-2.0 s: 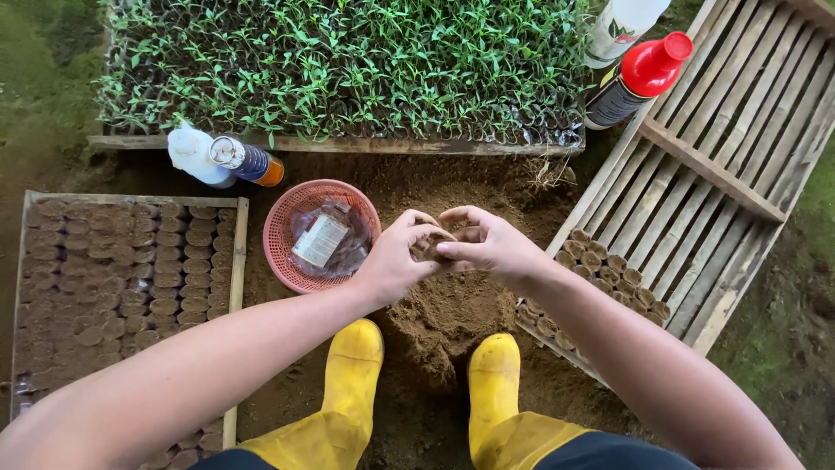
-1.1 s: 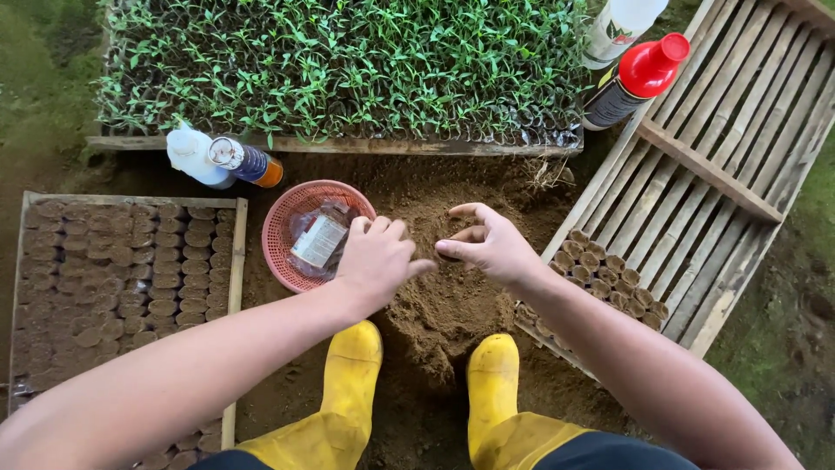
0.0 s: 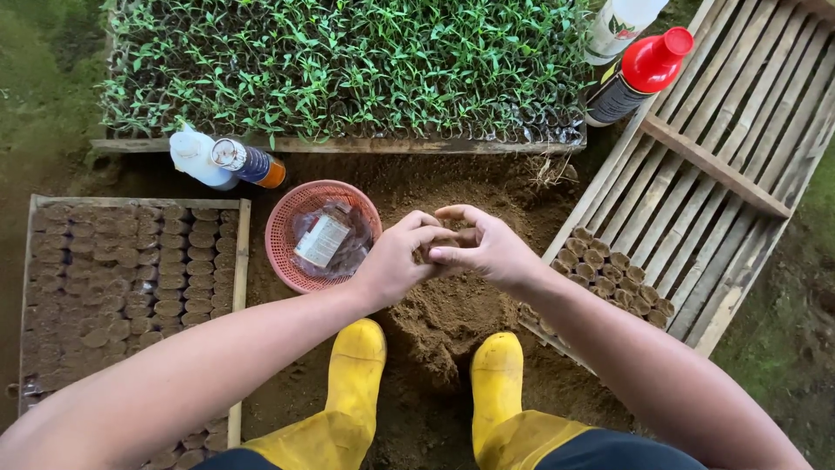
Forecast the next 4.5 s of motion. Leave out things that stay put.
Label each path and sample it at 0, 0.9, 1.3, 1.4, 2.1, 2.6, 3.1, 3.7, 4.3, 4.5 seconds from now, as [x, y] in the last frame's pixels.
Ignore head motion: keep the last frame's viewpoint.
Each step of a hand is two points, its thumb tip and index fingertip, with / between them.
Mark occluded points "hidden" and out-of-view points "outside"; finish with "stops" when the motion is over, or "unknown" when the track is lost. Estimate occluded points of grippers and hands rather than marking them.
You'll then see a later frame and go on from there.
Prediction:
small soil-filled plastic seedling bag: [438, 245] [481, 233] [532, 235] [548, 235] [675, 248] [665, 282] [649, 282] [652, 283] [645, 283] [646, 281]
left hand: [451, 268]/[459, 236] [486, 252]/[490, 220] [535, 253]/[544, 224] [550, 253]/[559, 222] [616, 272]/[644, 239] [630, 273]/[656, 263] [630, 283]/[643, 272] [644, 284]/[653, 277] [636, 289]/[645, 282] [636, 286]/[644, 282]
right hand: [432, 254]/[436, 210] [500, 231]/[494, 219] [550, 237]/[544, 237] [567, 237]/[561, 237] [691, 255]/[682, 252] [676, 285]/[671, 285] [657, 286]/[655, 278] [654, 287]/[649, 276] [645, 278]/[644, 271] [646, 278]/[645, 272]

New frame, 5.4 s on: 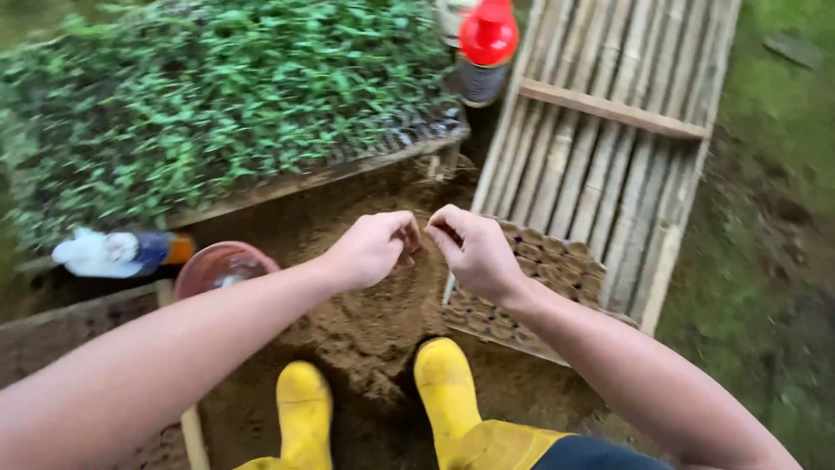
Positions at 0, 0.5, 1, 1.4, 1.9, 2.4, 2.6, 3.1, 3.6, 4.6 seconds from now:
small clear plastic seedling bag: hidden hidden hidden hidden [251, 308] [261, 303] [262, 304] [295, 309] [320, 315] [326, 281]
bunch of clear plastic bags: [240, 298] [240, 298] [253, 285] [246, 286] [222, 310] [237, 313] [246, 308] [234, 304] stops
left hand: [398, 237]/[414, 245] [283, 266]/[288, 258] [291, 316]/[276, 307] [272, 301]/[266, 299] [236, 315]/[238, 314] [249, 315]/[249, 297] [246, 317]/[244, 298] [294, 306]/[296, 295] [322, 316]/[321, 307] [322, 290]/[319, 281]
right hand: [429, 231]/[426, 232] [301, 273]/[290, 250] [267, 296]/[268, 290] [274, 291]/[273, 287] [258, 320]/[256, 285] [259, 306]/[263, 301] [264, 304]/[270, 296] [290, 317]/[294, 294] [318, 323]/[312, 316] [335, 292]/[329, 288]

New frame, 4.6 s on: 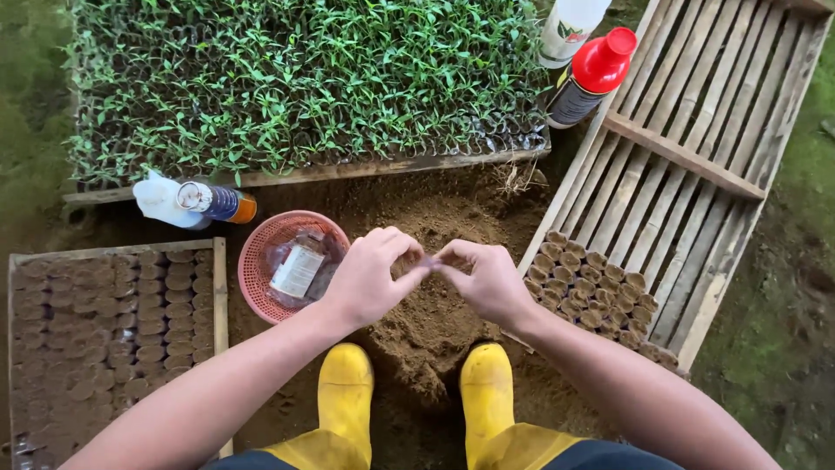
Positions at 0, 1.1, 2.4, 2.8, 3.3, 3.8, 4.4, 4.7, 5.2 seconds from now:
small clear plastic seedling bag: [429, 262] [421, 269] [417, 252] [416, 250] [417, 248] [412, 248] [402, 244] [410, 246] [406, 258]
left hand: [425, 270]/[422, 261] [419, 259]/[418, 263] [413, 257]/[416, 240] [414, 256]/[416, 241] [418, 251]/[417, 241] [411, 248]/[410, 248] [395, 244]/[398, 247] [394, 248]/[401, 244] [398, 282]/[410, 270]
right hand: [436, 274]/[431, 269] [425, 271]/[417, 263] [424, 262]/[420, 259] [424, 261]/[421, 258] [418, 261]/[416, 258] [412, 259]/[408, 258] [402, 253]/[396, 253] [420, 262]/[412, 249] [433, 323]/[425, 307]

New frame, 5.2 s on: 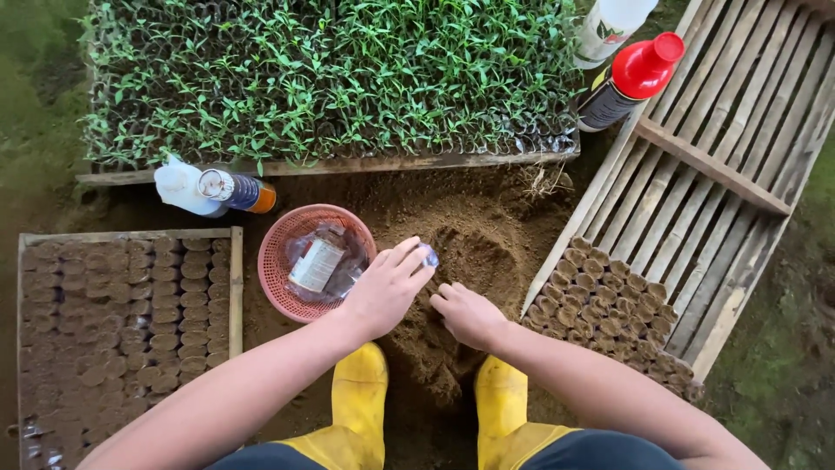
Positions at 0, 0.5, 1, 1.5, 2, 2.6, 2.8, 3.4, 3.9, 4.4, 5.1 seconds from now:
small clear plastic seedling bag: [428, 257] [430, 270] [434, 269] [432, 267] [431, 268] [432, 271] [434, 274] [445, 274] [456, 277] [432, 267] [442, 274]
left hand: [418, 281]/[431, 270] [413, 296]/[431, 285] [414, 294]/[433, 282] [412, 308]/[435, 281] [410, 312]/[428, 287] [412, 311]/[434, 282] [411, 312]/[436, 283] [424, 319]/[446, 297] [439, 302]/[459, 285] [410, 234]/[437, 241] [420, 236]/[456, 263]
right hand: [446, 322]/[439, 305] [454, 281]/[432, 262] [462, 285]/[447, 271] [468, 330]/[456, 327] [453, 285]/[435, 264] [473, 329]/[464, 329] [457, 297]/[453, 296] [451, 283]/[447, 260] [460, 284]/[446, 295] [442, 278]/[428, 261] [439, 283]/[450, 270]

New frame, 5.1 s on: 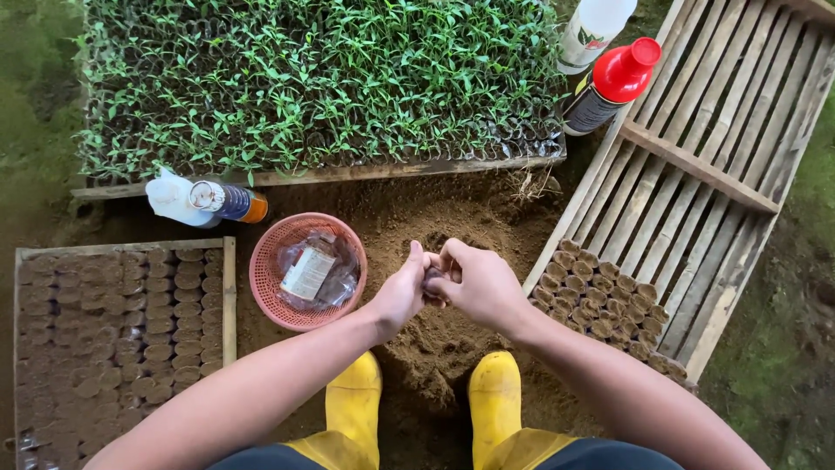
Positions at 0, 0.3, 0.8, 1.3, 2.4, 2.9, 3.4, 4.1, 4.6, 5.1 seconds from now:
small clear plastic seedling bag: [433, 279] [437, 280] [443, 285] [443, 290] [425, 280] [424, 280] [421, 280] [413, 277] stops
left hand: [411, 242]/[447, 269] [416, 242]/[455, 268] [426, 244]/[463, 274] [427, 249]/[465, 277] [398, 235]/[437, 257] [398, 236]/[437, 257] [393, 235]/[436, 256] [384, 231]/[429, 251] stops
right hand: [430, 288]/[441, 275] [436, 284]/[445, 279] [442, 290]/[451, 283] [439, 288]/[451, 282] [466, 320]/[469, 300] [458, 325]/[451, 321] [455, 282]/[450, 282] [448, 260]/[460, 281] [462, 267]/[455, 275] [480, 273]/[457, 267]

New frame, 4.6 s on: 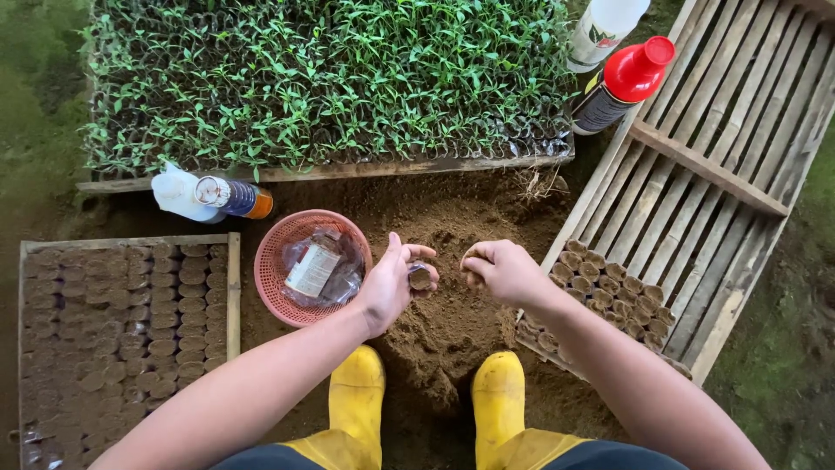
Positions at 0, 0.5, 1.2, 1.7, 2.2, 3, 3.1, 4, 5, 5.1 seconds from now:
small clear plastic seedling bag: [419, 277] [419, 277] [426, 285] [438, 288] [444, 292] [429, 284] [427, 284] [423, 281] [417, 279] [416, 278]
left hand: [388, 231]/[433, 252] [387, 232]/[431, 253] [398, 237]/[437, 257] [414, 238]/[467, 272] [419, 244]/[472, 279] [401, 236]/[446, 258] [401, 235]/[445, 258] [390, 238]/[434, 257] [386, 232]/[426, 251] [387, 235]/[427, 251]
right hand: [467, 267]/[460, 275] [486, 274]/[462, 267] [447, 291]/[427, 290] [445, 294]/[446, 282] [442, 290]/[457, 282] [461, 321]/[473, 302] [448, 337]/[461, 313] [444, 328]/[430, 319] [455, 284]/[451, 281] [451, 281]/[446, 286]

